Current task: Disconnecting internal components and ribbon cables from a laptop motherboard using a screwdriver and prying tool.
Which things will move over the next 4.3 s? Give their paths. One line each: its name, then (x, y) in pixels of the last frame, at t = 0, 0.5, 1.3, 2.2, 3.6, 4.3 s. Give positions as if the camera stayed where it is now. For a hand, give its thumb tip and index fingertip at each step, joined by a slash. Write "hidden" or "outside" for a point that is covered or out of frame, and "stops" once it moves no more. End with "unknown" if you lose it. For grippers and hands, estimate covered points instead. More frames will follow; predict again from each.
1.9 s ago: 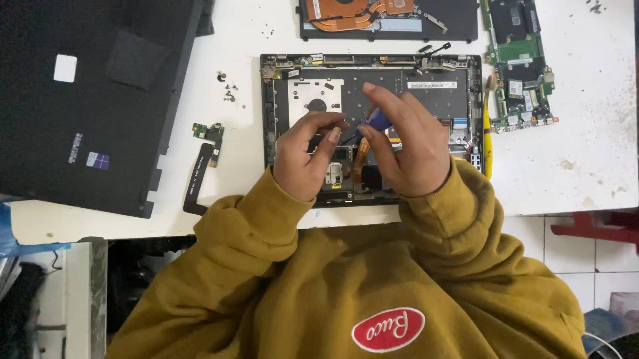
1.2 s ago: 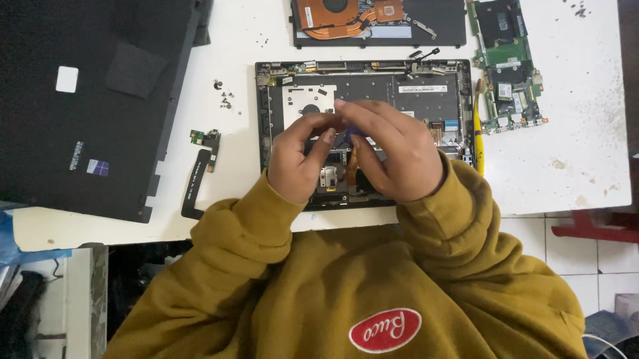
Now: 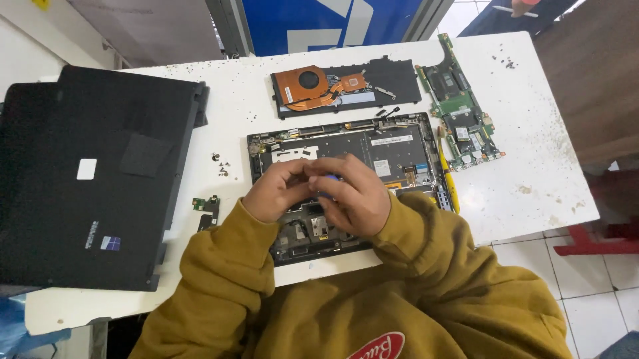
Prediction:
blue-handled screwdriver: (329, 181) (322, 190) (329, 181) (331, 183) (335, 182) (356, 129)
left hand: (325, 186)/(329, 182) (319, 182)/(331, 166) (323, 193)/(330, 175) (330, 198)/(331, 179) (323, 185)/(326, 172) (305, 158)/(309, 151)
right hand: (319, 199)/(307, 178) (320, 199)/(317, 180) (334, 192)/(323, 170) (330, 193)/(327, 174) (328, 189)/(337, 167) (366, 122)/(372, 98)

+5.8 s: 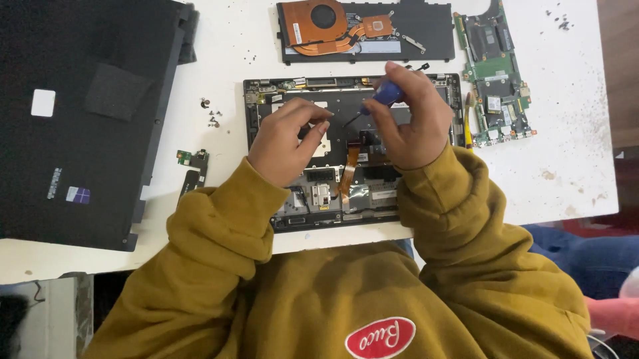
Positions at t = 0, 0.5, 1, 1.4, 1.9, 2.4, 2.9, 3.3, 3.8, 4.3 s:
blue-handled screwdriver: (377, 101) (368, 107) (377, 103) (374, 106) (376, 103) (375, 105) (374, 104) (378, 103) (374, 102) (365, 103)
left hand: (324, 123)/(330, 116) (326, 123)/(331, 115) (325, 125)/(332, 116) (326, 124)/(331, 117) (326, 124)/(331, 117) (325, 124)/(330, 117) (325, 125)/(330, 117) (325, 124)/(331, 115) (325, 125)/(331, 117) (353, 122)/(363, 98)
right hand: (371, 98)/(390, 72) (375, 111)/(372, 84) (385, 94)/(388, 63) (390, 101)/(382, 70) (391, 99)/(399, 58) (381, 93)/(388, 72) (380, 106)/(386, 75) (392, 94)/(406, 82) (392, 100)/(396, 76) (364, 108)/(376, 97)

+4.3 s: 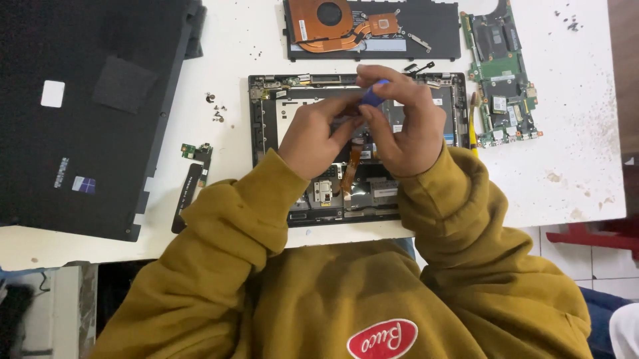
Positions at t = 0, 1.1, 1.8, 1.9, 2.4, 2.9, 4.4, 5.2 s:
blue-handled screwdriver: (370, 98) (445, 70) (397, 114) (393, 114) (402, 137) (402, 137) (478, 100) hidden
yellow toothbrush: (473, 130) (473, 130) (473, 130) (473, 130) (473, 130) (473, 130) (473, 130) (406, 26)
left hand: (358, 119)/(369, 95) (333, 109)/(339, 91) (349, 163)/(349, 129) (355, 176)/(351, 129) (355, 174)/(353, 123) (352, 167)/(353, 122) (347, 158)/(347, 125) (347, 157)/(349, 122)
right hand: (370, 104)/(382, 93) (470, 38)/(494, 20) (394, 123)/(391, 98) (391, 125)/(389, 98) (434, 97)/(439, 69) (477, 119)/(481, 130) (466, 114)/(484, 114) (390, 55)/(397, 34)

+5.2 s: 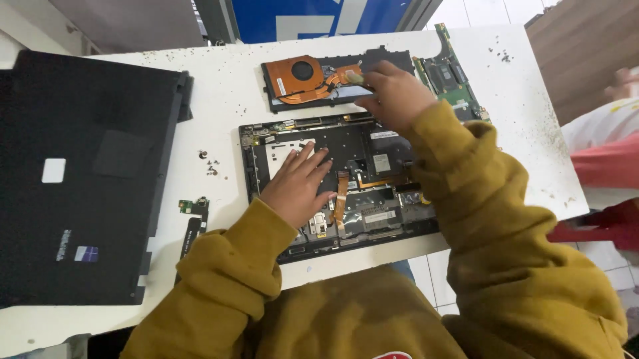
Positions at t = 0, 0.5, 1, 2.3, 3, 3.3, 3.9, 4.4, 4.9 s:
yellow toothbrush: (367, 85) (330, 64) (332, 67) (380, 138) (345, 132) (353, 126) (363, 126) (346, 136) (341, 145)
copper heatsink with cooling fan: (310, 79) (308, 82) (310, 80) (315, 137) (313, 136) (312, 134) (316, 139) (316, 138) (322, 143)
left hand: (334, 194)/(330, 162) (333, 194)/(330, 163) (333, 193)/(330, 162) (285, 145)/(288, 139) (299, 150)/(293, 128) (298, 152)/(290, 130) (299, 154)/(291, 133) (297, 155)/(296, 133) (303, 160)/(301, 135)
right hand: (358, 102)/(361, 83) (342, 90)/(338, 73) (337, 88)/(342, 80) (368, 145)/(356, 118) (349, 165)/(334, 135) (358, 162)/(339, 136) (356, 160)/(338, 137) (353, 177)/(329, 145) (344, 190)/(329, 156)

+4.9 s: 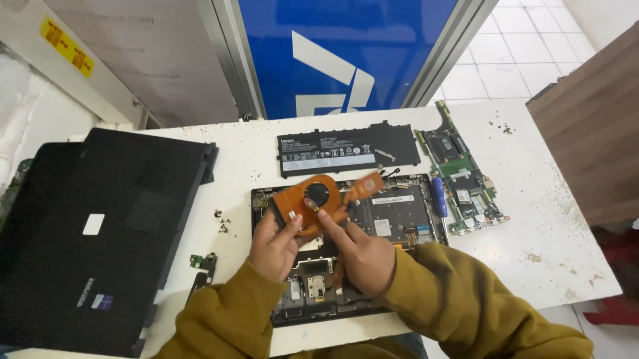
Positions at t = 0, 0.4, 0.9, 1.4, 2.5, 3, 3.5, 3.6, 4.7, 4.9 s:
yellow toothbrush: (319, 211) (331, 203) (331, 200) (328, 203) (320, 211) (359, 206) (375, 199) (377, 201) (332, 208) (364, 190)
copper heatsink with cooling fan: (318, 204) (320, 206) (317, 204) (311, 201) (311, 201) (310, 199) (338, 209) (340, 209) (302, 190) (302, 190)
left hand: (300, 219)/(301, 196) (301, 219)/(299, 199) (298, 218)/(295, 197) (294, 217)/(290, 197) (293, 215)/(290, 196) (287, 224)/(283, 206) (334, 251)/(350, 231) (337, 260)/(336, 221) (282, 218)/(282, 200) (283, 218)/(280, 199)
right hand: (342, 248)/(324, 216) (356, 234)/(333, 206) (356, 234)/(333, 204) (348, 237)/(331, 207) (337, 244)/(319, 214) (359, 228)/(364, 187) (362, 210)/(362, 187) (364, 208)/(365, 186) (347, 226)/(332, 204) (369, 199)/(367, 172)

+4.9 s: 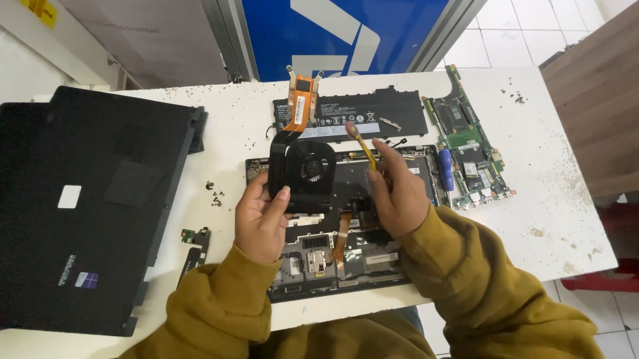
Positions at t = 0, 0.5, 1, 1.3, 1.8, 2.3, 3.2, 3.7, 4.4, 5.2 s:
yellow toothbrush: (371, 163) (362, 170) (351, 168) (351, 163) (350, 164) (344, 156) (342, 155) (342, 155) (343, 157) (351, 168)
copper heatsink with cooling fan: (303, 162) (301, 161) (336, 182) (341, 182) (340, 186) (342, 189) (350, 184) (348, 185) (350, 186) (345, 194)
left hand: (282, 192)/(279, 171) (290, 192)/(284, 170) (309, 201)/(327, 191) (322, 211)/(334, 193) (313, 203)/(316, 184) (307, 203)/(305, 174) (324, 228)/(322, 197) (319, 227)/(318, 199) (309, 219)/(318, 198) (306, 215)/(318, 208)
right hand: (377, 173)/(376, 143) (364, 179)/(360, 161) (386, 190)/(358, 167) (378, 180)/(360, 155) (384, 176)/(359, 157) (392, 166)/(358, 153) (408, 153)/(369, 149) (403, 155)/(366, 152) (404, 151)/(362, 154) (397, 158)/(359, 175)

